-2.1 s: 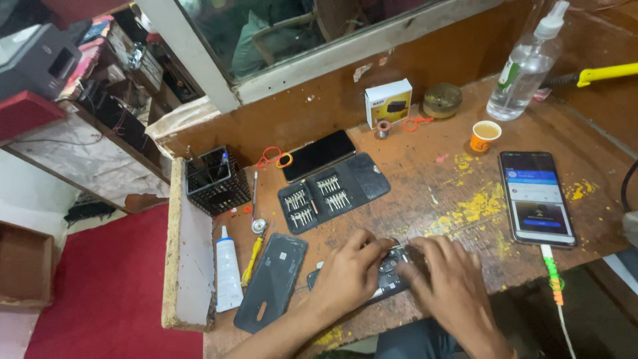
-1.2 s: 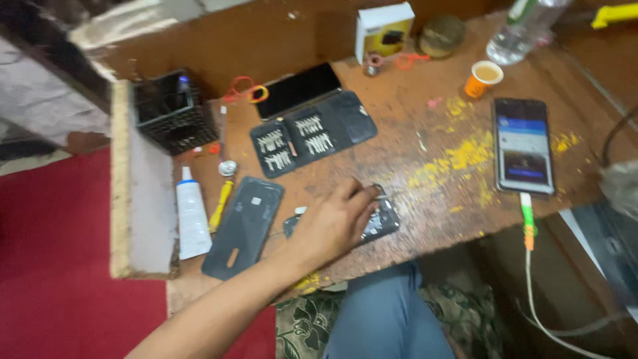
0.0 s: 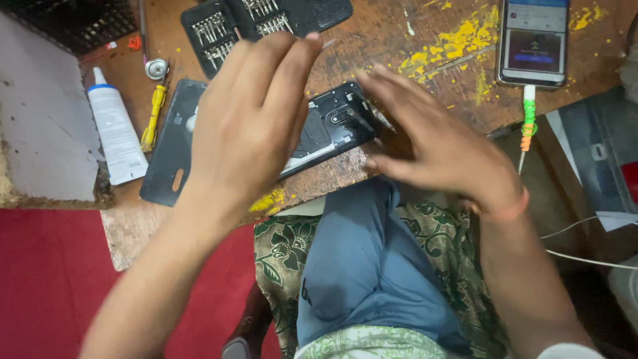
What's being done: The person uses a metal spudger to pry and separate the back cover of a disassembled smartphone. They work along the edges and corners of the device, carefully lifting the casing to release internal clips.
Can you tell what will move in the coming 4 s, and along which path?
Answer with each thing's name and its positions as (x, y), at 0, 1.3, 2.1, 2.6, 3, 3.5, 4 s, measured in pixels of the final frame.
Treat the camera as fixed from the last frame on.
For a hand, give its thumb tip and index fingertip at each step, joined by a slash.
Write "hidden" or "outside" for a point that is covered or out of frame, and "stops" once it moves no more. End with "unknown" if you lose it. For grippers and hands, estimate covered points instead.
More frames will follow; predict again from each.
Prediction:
opened smartphone without back cover: (311, 132) (320, 105) (316, 111) stops
metal tweezers-like pry tool: (325, 46) (321, 201) (318, 185) (312, 185) (319, 182) (313, 183) (310, 179)
left hand: (285, 95)/(298, 44) (358, 173)/(345, 165) (362, 170)/(344, 164) (359, 167)/(343, 164) (362, 165)/(346, 159) (364, 167)/(345, 162) (358, 166)/(344, 161)
right hand: (371, 167)/(364, 77) (373, 171)/(392, 80) (369, 176)/(376, 122) stops

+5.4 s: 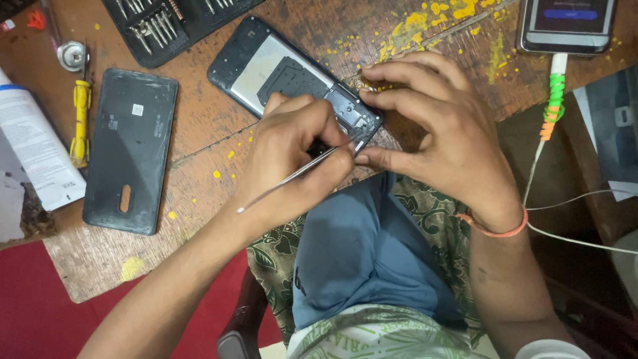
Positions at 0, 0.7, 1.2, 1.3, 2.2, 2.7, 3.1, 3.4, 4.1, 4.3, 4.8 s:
metal tweezers-like pry tool: (294, 177) (297, 175) (302, 176) (295, 177) (303, 172) (305, 172) (297, 178) (304, 173) (297, 170) (293, 146) (290, 164)
left hand: (349, 156)/(333, 152) (349, 149)/(332, 147) (352, 155)/(333, 147) (349, 158)/(332, 150) (352, 153)/(335, 147) (359, 151)/(340, 147) (353, 160)/(338, 154) (355, 153)/(339, 152) (354, 154)/(341, 151) (358, 143)/(338, 146) (352, 159)/(336, 149)
right hand: (362, 160)/(372, 99) (364, 161)/(371, 100) (363, 159)/(370, 99) (361, 161)/(370, 100) (364, 157)/(366, 99) (364, 159)/(379, 95) (363, 156)/(385, 106) (363, 155)/(376, 105) (382, 136)/(377, 105) stops

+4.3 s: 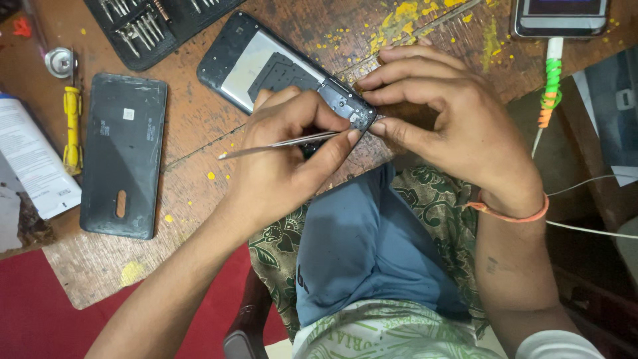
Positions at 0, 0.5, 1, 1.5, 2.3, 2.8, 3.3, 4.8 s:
metal tweezers-like pry tool: (287, 144) (284, 162) (279, 165) (297, 160) (290, 148) (296, 164) (296, 167) (307, 210)
left hand: (352, 138)/(332, 142) (347, 155)/(331, 145) (347, 158)/(328, 149) (351, 148)/(336, 146) (353, 139)/(338, 138) (356, 144)/(340, 141) (355, 148)/(335, 145) (355, 171)/(342, 153)
right hand: (377, 130)/(370, 99) (380, 131)/(371, 101) (377, 132)/(370, 100) (376, 132)/(368, 100) (377, 131)/(370, 102) (377, 131)/(371, 105) (375, 133)/(370, 107) (380, 146)/(379, 121)

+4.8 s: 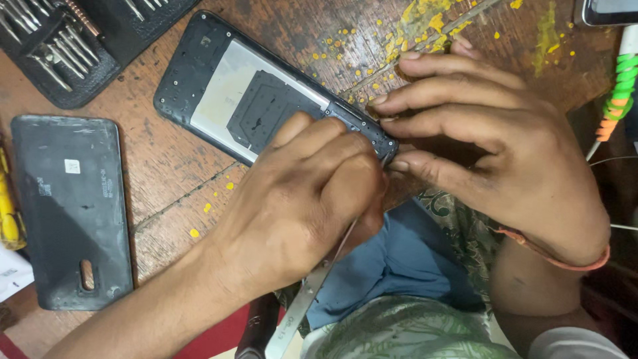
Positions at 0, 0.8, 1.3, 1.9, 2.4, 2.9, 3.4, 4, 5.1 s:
metal tweezers-like pry tool: (321, 273) (315, 277) (319, 277) (318, 274) (312, 263) (316, 258) (306, 252) (301, 252) (295, 248)
left hand: (374, 210)/(361, 199) (375, 213)/(361, 194) (376, 218)/(368, 189) (371, 206)/(359, 195) (372, 206)/(359, 190) (371, 204)/(356, 186) (363, 200)/(346, 191) (358, 196)/(343, 188) (356, 199)/(341, 192)

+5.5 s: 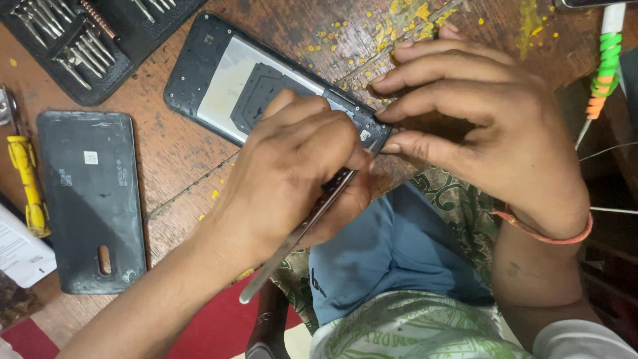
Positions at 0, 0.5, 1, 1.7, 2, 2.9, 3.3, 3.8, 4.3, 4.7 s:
metal tweezers-like pry tool: (302, 228) (302, 229) (298, 219) (290, 232) (288, 236) (292, 235) (291, 229) (284, 231) stops
left hand: (358, 185)/(342, 176) (365, 182)/(347, 173) (358, 183)/(341, 176) (346, 185)/(330, 177) (339, 187)/(327, 180) (350, 182)/(336, 172) (358, 179)/(340, 171) (352, 185)/(332, 181) (346, 195)/(327, 185) (345, 194)/(328, 183)
right hand: (392, 149)/(394, 116) (394, 149)/(396, 116) (393, 150)/(397, 115) (396, 152)/(384, 132) (396, 156)/(383, 139) (389, 147)/(395, 118) (392, 148)/(394, 121) (392, 158)/(386, 134) (394, 160)/(390, 142) (391, 157)/(395, 143)

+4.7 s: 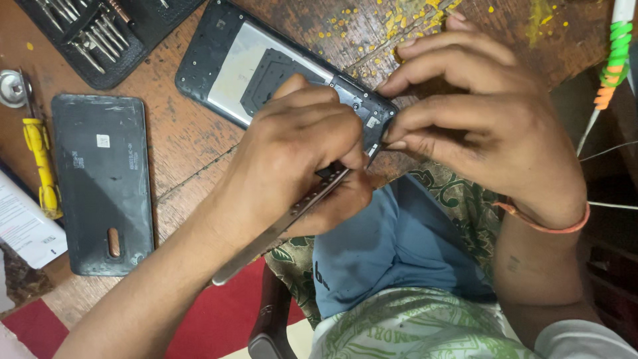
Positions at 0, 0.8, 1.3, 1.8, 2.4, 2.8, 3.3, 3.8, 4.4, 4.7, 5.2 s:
opened smartphone without back cover: (285, 84) (284, 82) (283, 82) (282, 81) (278, 82) (288, 95) (283, 96) (289, 100) stops
metal tweezers-like pry tool: (287, 220) (291, 213) (287, 211) (299, 211) (242, 149) (132, 283) (367, 264) (316, 294) (325, 288) (331, 338) (339, 308)
left hand: (351, 185)/(335, 172) (353, 167)/(341, 159) (347, 171)/(333, 162) (357, 169)/(337, 157) (336, 180)/(322, 165) (272, 231)/(259, 220) (381, 239)/(329, 200) (337, 266)/(338, 242) (318, 242)/(309, 238) (368, 325)/(359, 309) (372, 305)/(363, 284)
right hand: (398, 148)/(403, 134) (390, 158)/(383, 138) (400, 169)/(394, 158) (370, 216)/(368, 184) (353, 207)/(381, 112) (354, 199)/(351, 166) (336, 191)/(355, 121) (379, 233)/(380, 230) (386, 248)/(393, 186) (388, 280)/(378, 248) (408, 263)/(407, 254)

